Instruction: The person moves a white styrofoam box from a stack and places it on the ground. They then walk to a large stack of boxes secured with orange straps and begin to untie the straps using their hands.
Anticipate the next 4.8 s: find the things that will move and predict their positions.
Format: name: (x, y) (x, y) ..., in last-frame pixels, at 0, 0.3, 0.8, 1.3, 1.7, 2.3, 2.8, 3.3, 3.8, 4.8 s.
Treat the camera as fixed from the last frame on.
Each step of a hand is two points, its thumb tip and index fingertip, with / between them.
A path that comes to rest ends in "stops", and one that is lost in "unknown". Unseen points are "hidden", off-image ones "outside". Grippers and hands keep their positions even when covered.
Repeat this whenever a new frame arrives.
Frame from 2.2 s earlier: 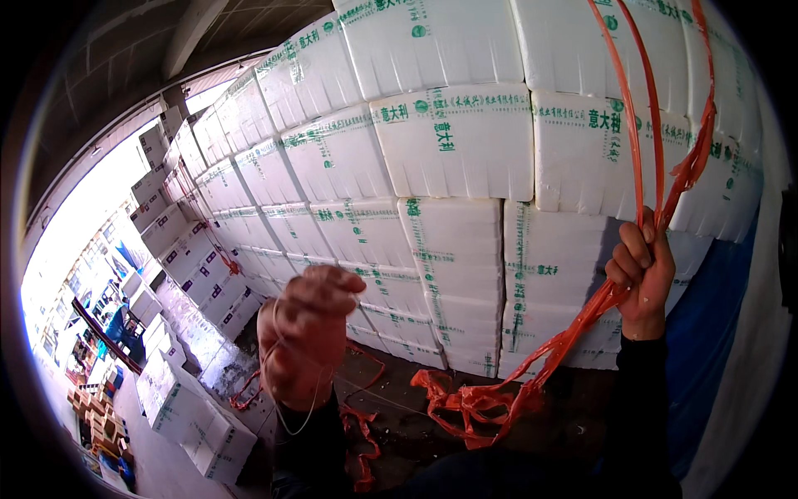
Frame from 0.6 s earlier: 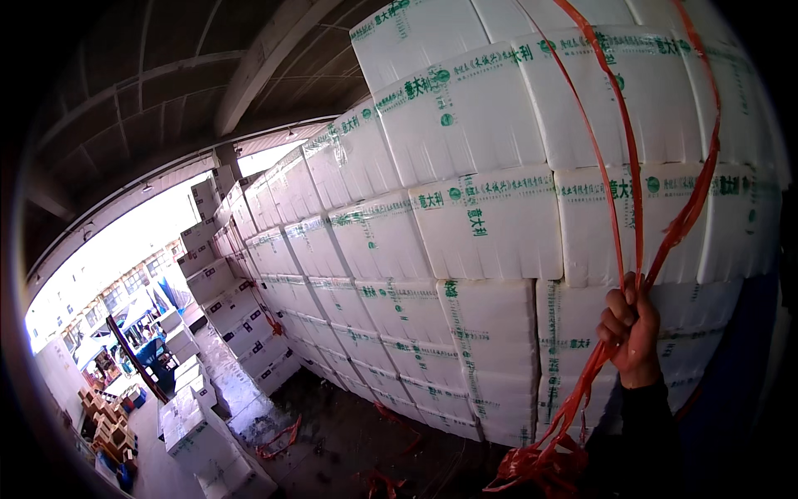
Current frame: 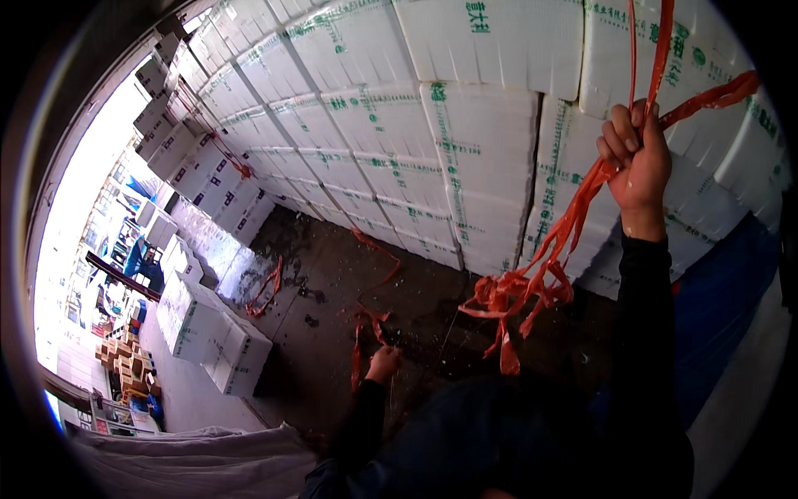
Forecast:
bunch of orange plastic straps: (623, 152) (630, 161) (600, 162) (587, 175) (588, 183) (592, 189) (576, 186) (540, 174) (546, 186) (546, 195)
thin white string: (394, 372) (421, 313) (444, 266) (525, 206) (563, 202) (560, 204) (553, 209) (536, 183) (556, 185) (554, 187)
left hand: (398, 349)/(399, 353) (411, 286)/(414, 289) (446, 223)/(448, 227) (526, 205)/(551, 184) (580, 223)/(574, 189) (539, 215)/(575, 195) (571, 226)/(557, 202) (554, 192)/(533, 194) (567, 185)/(565, 186) (559, 192)/(562, 189)
right hand: (657, 106)/(640, 128) (665, 110)/(654, 128) (645, 102)/(630, 128) (627, 109)/(624, 144) (634, 115)/(629, 152) (641, 120)/(635, 153) (630, 113)/(624, 149) (645, 175)/(611, 126) (563, 204)/(561, 194) (594, 202)/(589, 200)

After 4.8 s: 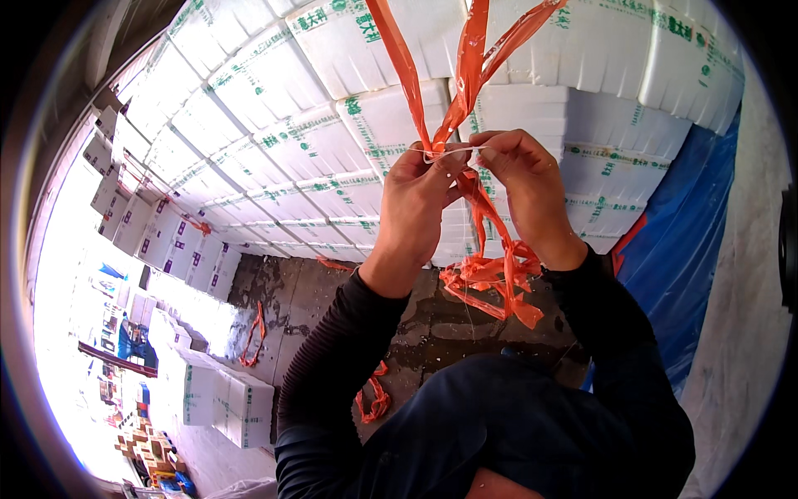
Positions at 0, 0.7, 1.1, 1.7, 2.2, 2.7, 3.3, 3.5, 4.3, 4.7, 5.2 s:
bunch of orange plastic straps: (444, 160) (456, 167) (467, 174) (464, 180) (482, 184) (489, 178) (451, 194) (444, 203) (493, 198) (482, 193) (459, 196)
thin white string: (449, 151) (454, 164) (464, 169) (459, 171) (478, 179) (473, 175) (449, 215) (441, 220) (450, 198) (461, 194) (457, 211)
left hand: (452, 154)/(460, 151) (435, 189)/(457, 170) (446, 186)/(470, 178) (446, 187)/(447, 174) (451, 186)/(454, 184) (434, 177)/(431, 179) (428, 216)/(428, 219) (429, 224)/(429, 226) (370, 152)/(368, 164) (421, 195)/(414, 201) (426, 200)/(427, 206)
right hand: (491, 151)/(487, 151) (486, 151)/(484, 151) (478, 176)/(474, 174) (470, 189)/(474, 183) (489, 177)/(493, 179) (499, 166)/(503, 170) (476, 207)/(465, 195) (450, 218)/(447, 193) (492, 179)/(475, 177) (483, 197)/(468, 175) (477, 225)/(485, 216)

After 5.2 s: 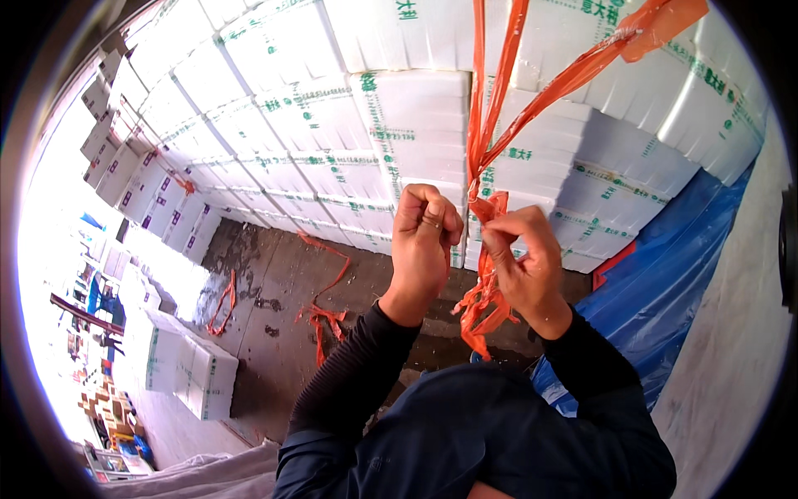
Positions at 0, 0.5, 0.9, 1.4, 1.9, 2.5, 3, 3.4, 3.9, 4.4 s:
bunch of orange plastic straps: (476, 200) (477, 198) (486, 200) (493, 208) (508, 217) (532, 200) (560, 215) (544, 176) (535, 156) (522, 178)
thin white string: (471, 215) (472, 236) (478, 251) (473, 256) (483, 227) (523, 207) (544, 240) (571, 159) (558, 148) (506, 201)
left hand: (439, 197)/(440, 204) (450, 202)/(449, 209) (448, 202)/(453, 204) (504, 270)/(478, 218) (432, 210)/(462, 183) (520, 197)/(523, 146) (529, 207)/(578, 181) (534, 170)/(554, 135) (527, 153)/(522, 121) (511, 189)/(524, 102)
right hand: (490, 234)/(500, 225) (505, 214)/(489, 202) (483, 212)/(477, 204) (498, 227)/(496, 217) (509, 247)/(512, 243) (526, 271)/(525, 261) (566, 274)/(568, 269) (626, 200)/(603, 205) (611, 201)/(589, 194) (528, 224)/(524, 217)

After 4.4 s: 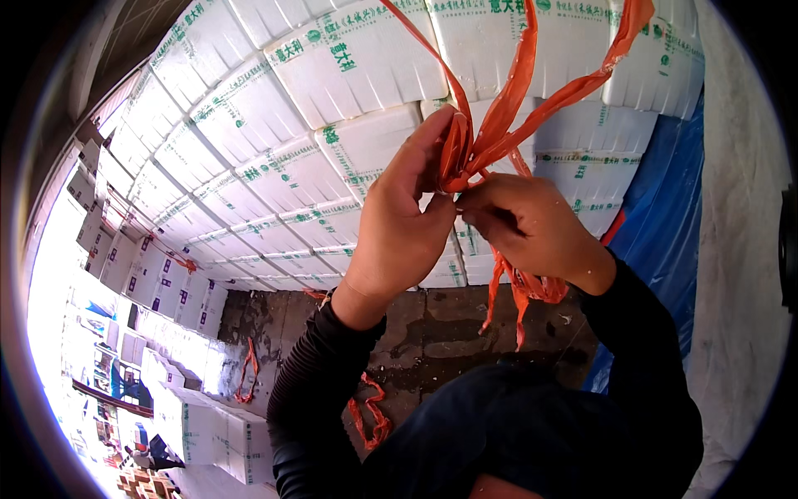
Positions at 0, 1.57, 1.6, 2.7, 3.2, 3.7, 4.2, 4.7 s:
bunch of orange plastic straps: (459, 177) (530, 198) (530, 198) (498, 172) (483, 169) (477, 165) (471, 166) (469, 164)
thin white string: (451, 200) (514, 204) (514, 204) (490, 174) (474, 175) (464, 175) stops
left hand: (453, 189)/(441, 117) (510, 171)/(554, 168) (511, 172)/(554, 171) (473, 163)/(488, 151) (465, 162)/(466, 154) (456, 168)/(456, 160) (456, 169)/(453, 164) (462, 176)/(463, 161)
right hand: (477, 214)/(471, 208) (533, 184)/(511, 175) (533, 182)/(512, 176) (506, 166)/(501, 167) (500, 168)/(491, 162) (485, 173)/(483, 166) (479, 175)/(482, 169) (476, 181)/(473, 167)

